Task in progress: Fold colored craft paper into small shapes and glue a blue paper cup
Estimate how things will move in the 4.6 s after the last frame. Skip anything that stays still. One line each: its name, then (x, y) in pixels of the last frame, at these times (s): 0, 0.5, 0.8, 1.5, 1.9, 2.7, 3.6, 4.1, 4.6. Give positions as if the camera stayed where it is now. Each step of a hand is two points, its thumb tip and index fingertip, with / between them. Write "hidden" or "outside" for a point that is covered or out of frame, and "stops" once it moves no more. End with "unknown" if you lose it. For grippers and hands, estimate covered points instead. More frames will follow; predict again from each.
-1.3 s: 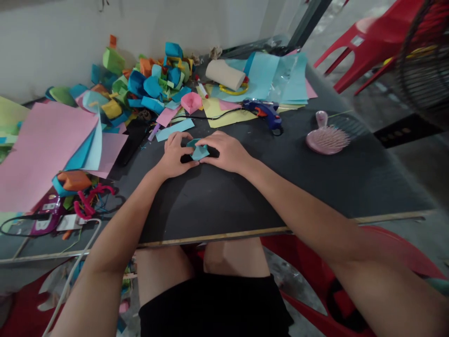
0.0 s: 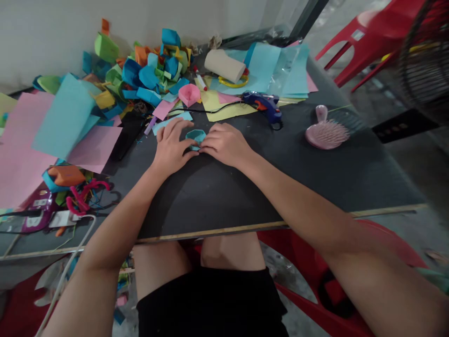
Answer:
left hand: (198, 151)/(193, 146) (198, 152)/(195, 151) (198, 154)/(194, 155) (197, 153)/(193, 156) (196, 149)/(191, 151) (193, 145)/(192, 150) (198, 156)/(193, 154) (199, 161)/(192, 153) (200, 159)/(190, 132)
right hand: (198, 147)/(198, 151) (199, 148)/(200, 152) (200, 149)/(200, 152) (200, 149)/(204, 154) (201, 144)/(206, 149) (201, 147)/(200, 149) (202, 154)/(206, 156) (202, 153)/(201, 151) (221, 123)/(221, 111)

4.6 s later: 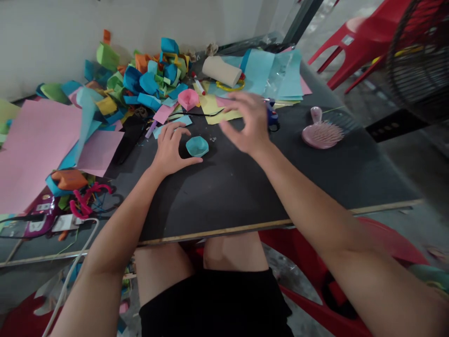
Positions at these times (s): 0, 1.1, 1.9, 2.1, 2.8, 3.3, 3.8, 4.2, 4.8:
light blue paper cup: (197, 146) (194, 136) (184, 127) stops
dark blue hot glue gun: (271, 113) (272, 71) (220, 108) (222, 106) (217, 110) stops
left hand: (201, 161)/(191, 135) (192, 147)/(186, 123) (189, 136)/(174, 120) stops
right hand: (221, 126)/(220, 114) (264, 88)/(266, 85) (224, 127)/(228, 103) (224, 126)/(229, 103) (221, 130)/(224, 107) (221, 129)/(223, 106) (222, 130)/(221, 107) (222, 131)/(220, 106) (218, 129)/(220, 105)

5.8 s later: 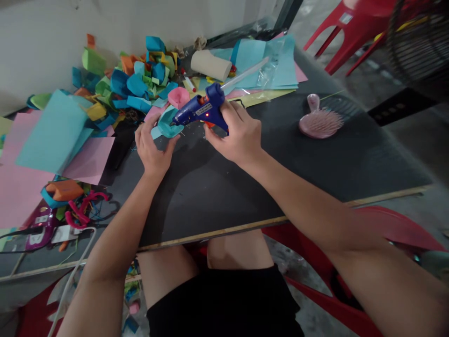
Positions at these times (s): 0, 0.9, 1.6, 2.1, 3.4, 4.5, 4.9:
light blue paper cup: (169, 123) (166, 120) (192, 141) stops
dark blue hot glue gun: (205, 107) (222, 89) (229, 107) (237, 109) stops
left hand: (180, 138)/(157, 117) (175, 135)/(153, 116) (193, 153)/(185, 146) (192, 155)/(187, 150) (195, 159)/(190, 146) (193, 156)/(187, 135) (193, 153)/(186, 154)
right hand: (206, 126)/(209, 100) (214, 114)/(221, 95) (221, 114)/(224, 100) (200, 149)/(198, 152) (198, 152)/(196, 155) (197, 151)/(197, 150) (197, 147)/(198, 151)

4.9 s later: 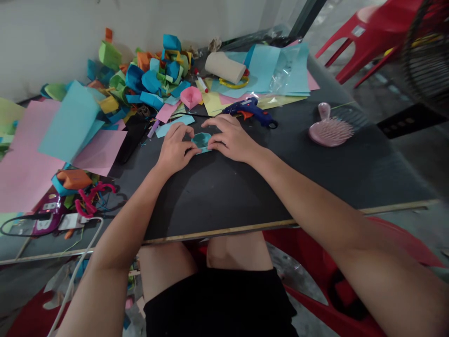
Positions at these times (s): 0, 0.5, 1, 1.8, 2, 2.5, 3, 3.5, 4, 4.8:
light blue paper cup: (201, 141) (202, 142) (203, 143) (204, 131) (203, 129) (203, 127) (203, 125) (205, 126) (179, 128) (145, 125)
left hand: (203, 151)/(195, 151) (203, 153)/(197, 155) (203, 151)/(196, 156) (195, 147)/(194, 148) (196, 146)/(194, 146) (197, 142)/(194, 144) (198, 141)/(196, 142) (206, 146)/(186, 113) (184, 133)/(177, 121) (131, 124)/(149, 118)
right hand: (207, 145)/(208, 150) (205, 151)/(210, 154) (204, 150)/(209, 154) (206, 147)/(206, 140) (205, 149)/(205, 139) (205, 147)/(206, 141) (209, 139)/(207, 139) (208, 140)/(210, 140) (211, 137)/(210, 119) (187, 148)/(181, 139)

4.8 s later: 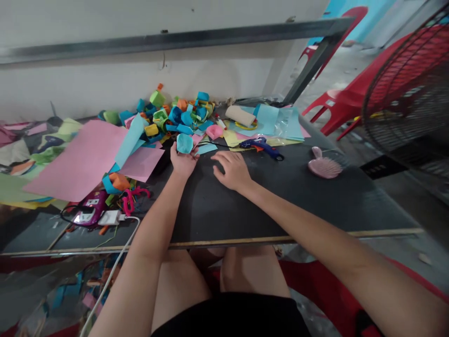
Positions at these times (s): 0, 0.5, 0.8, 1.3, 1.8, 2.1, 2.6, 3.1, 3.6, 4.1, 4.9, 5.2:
light blue paper cup: (184, 143) (178, 144) (177, 142) (211, 151) (215, 159) (216, 161) (216, 160) (217, 156) (215, 155) (211, 155) stops
pink paper cup: (215, 132) (209, 131) (211, 128) (214, 163) (214, 170) (215, 171) (215, 169) (211, 167) (212, 165) (209, 167) (208, 166) (212, 164)
left hand: (175, 141)/(189, 139) (165, 141)/(182, 137) (168, 140)/(183, 134) (213, 159)/(212, 143) (219, 165)/(224, 153) (214, 165)/(224, 155) (218, 165)/(221, 150) (216, 157)/(214, 152) (216, 155)/(214, 153) (211, 156)/(213, 146) (208, 146)/(207, 142) (210, 149)/(213, 146)
right hand: (217, 163)/(212, 157) (208, 134)/(208, 136) (216, 139)/(210, 138) (218, 170)/(222, 141) (215, 172)/(221, 139) (216, 172)/(220, 139) (219, 172)/(220, 140) (219, 170)/(220, 141) stops

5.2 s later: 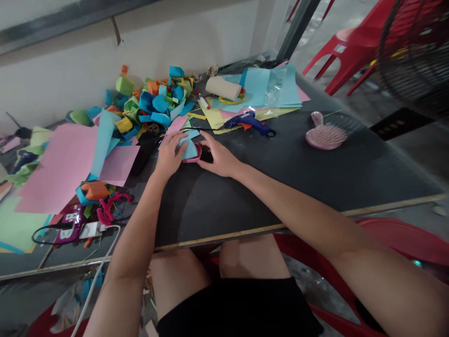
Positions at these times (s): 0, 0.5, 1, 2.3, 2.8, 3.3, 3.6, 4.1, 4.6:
light blue paper cup: (187, 149) (186, 150) (183, 134) (191, 153) (194, 154) (197, 151) (198, 151) (196, 151) (191, 151)
left hand: (185, 142)/(189, 137) (174, 155)/(193, 140) (189, 151)/(180, 127) (192, 161)/(200, 145) (197, 159)/(201, 146) (199, 157)/(205, 156) (201, 159)/(204, 156) (203, 157)/(199, 134) (200, 158)/(194, 138)

